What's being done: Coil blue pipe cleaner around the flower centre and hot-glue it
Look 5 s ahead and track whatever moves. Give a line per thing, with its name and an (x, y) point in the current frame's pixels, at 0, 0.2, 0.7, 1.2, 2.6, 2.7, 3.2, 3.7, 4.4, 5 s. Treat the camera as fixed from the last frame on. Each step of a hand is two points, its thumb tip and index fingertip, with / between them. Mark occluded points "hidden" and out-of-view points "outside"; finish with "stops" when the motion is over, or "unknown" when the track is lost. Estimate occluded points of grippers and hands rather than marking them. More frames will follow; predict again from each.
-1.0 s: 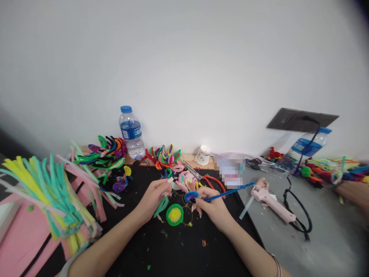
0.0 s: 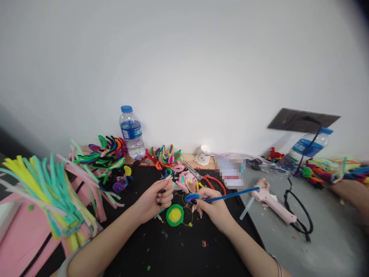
left hand: (170, 180)/(163, 193) (169, 176)/(169, 187) (166, 173)/(174, 168) (171, 180)/(174, 167) (169, 175)/(170, 181) (168, 175)/(172, 177) (175, 182)/(173, 169) (176, 183)/(174, 176) (175, 182)/(174, 176) (173, 179)/(174, 174)

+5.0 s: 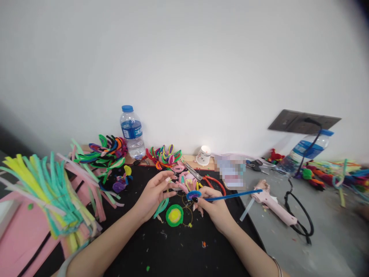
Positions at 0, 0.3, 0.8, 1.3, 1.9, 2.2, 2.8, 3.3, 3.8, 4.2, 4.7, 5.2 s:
left hand: (173, 180)/(174, 175) (173, 182)/(173, 175) (172, 181)/(172, 173) (170, 185)/(171, 173) (174, 182)/(171, 173) (173, 181)/(172, 174) (171, 178)/(170, 176) (170, 177)/(167, 182) (169, 176)/(165, 195) (169, 177)/(175, 186) (173, 180)/(175, 173) (176, 184)/(169, 166)

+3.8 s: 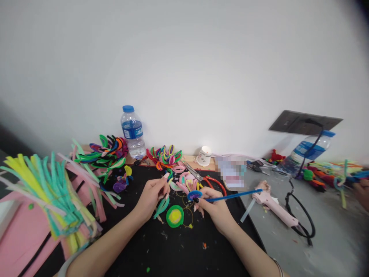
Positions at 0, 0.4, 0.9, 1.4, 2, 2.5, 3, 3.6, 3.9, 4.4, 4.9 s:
blue pipe cleaner coiled on a purple centre: (195, 195) (195, 195) (195, 195) (195, 195) (196, 195) (211, 207) (215, 213) (212, 215) (209, 214) (206, 198) (205, 201)
left hand: (170, 176)/(166, 195) (170, 177)/(176, 187) (174, 181)/(176, 173) (177, 184)/(169, 167) (175, 180)/(174, 182) (174, 179)/(173, 190) (174, 191)/(167, 189) (178, 186)/(178, 177) (177, 186)/(178, 176) (185, 196)/(188, 186) (188, 201)/(192, 188)
right hand: (195, 198)/(198, 202) (195, 198)/(198, 201) (195, 198)/(198, 202) (195, 198)/(198, 202) (197, 199)/(198, 201) (210, 210)/(209, 211) (214, 217)/(211, 219) (210, 221)/(209, 220) (209, 218)/(207, 219) (206, 203)/(206, 205) (204, 205)/(204, 207)

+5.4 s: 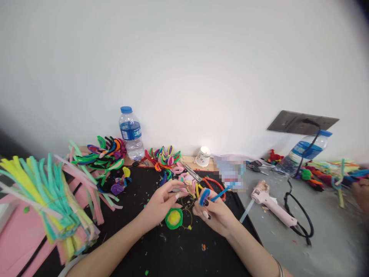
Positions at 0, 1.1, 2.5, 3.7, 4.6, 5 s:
blue pipe cleaner coiled on a purple centre: (205, 197) (205, 197) (206, 194) (208, 189) (195, 194) (193, 195)
left hand: (183, 194)/(185, 187) (185, 215)/(194, 196) (190, 222)/(195, 198) (181, 195)/(181, 202) (175, 186)/(170, 194) (171, 183)/(172, 171)
right hand: (204, 201)/(206, 204) (205, 201)/(204, 205) (206, 200)/(206, 203) (208, 197)/(209, 197) (195, 198)/(198, 202) (194, 198)/(198, 203)

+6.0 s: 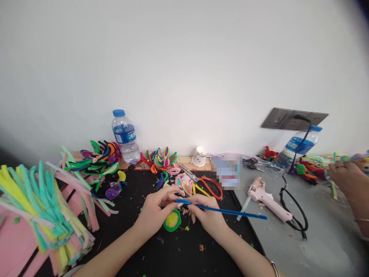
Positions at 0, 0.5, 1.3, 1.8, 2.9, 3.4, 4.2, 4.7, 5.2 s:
left hand: (179, 203)/(182, 193) (180, 202)/(180, 189) (178, 204)/(185, 204) (178, 203)/(181, 191) (179, 204)/(181, 196) (178, 203)/(181, 195) (178, 202)/(181, 197) (179, 204)/(184, 196) (182, 207)/(186, 209)
right hand: (187, 205)/(184, 207) (192, 197)/(193, 197) (192, 196)/(193, 194) (190, 199)/(190, 199) (188, 204)/(189, 209) (188, 205)/(188, 209) (188, 205)/(189, 207) (187, 204)/(187, 206) (193, 200)/(192, 204)

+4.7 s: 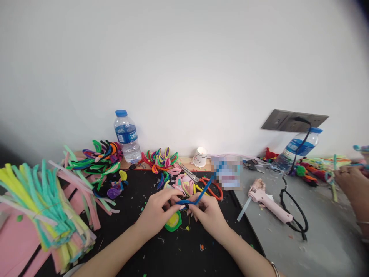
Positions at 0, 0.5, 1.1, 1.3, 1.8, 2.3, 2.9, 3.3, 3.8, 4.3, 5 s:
blue pipe cleaner coiled on a purple centre: (185, 202) (186, 208) (184, 205) (184, 206) (186, 210) (187, 228) (180, 199) (178, 196) (180, 195) (179, 197) (180, 199)
pink hot glue gun: (268, 201) (268, 201) (268, 201) (268, 201) (268, 201) (268, 201) (266, 198) (273, 187) (215, 184) (208, 190) (208, 192)
left hand: (180, 204)/(184, 196) (183, 207)/(187, 209) (181, 203)/(184, 196) (181, 203)/(184, 201) (185, 208)/(182, 208) (189, 222)/(183, 223) (179, 196)/(177, 197) (178, 193)/(176, 192) stops
right hand: (188, 204)/(188, 206) (193, 200)/(193, 204) (193, 197)/(195, 209) (193, 196)/(195, 207) (197, 192)/(200, 203) (195, 194)/(198, 207) (268, 204)/(271, 193) (271, 196)/(275, 187) (211, 190)/(208, 190) (206, 196)/(205, 197) (205, 197)/(204, 196)

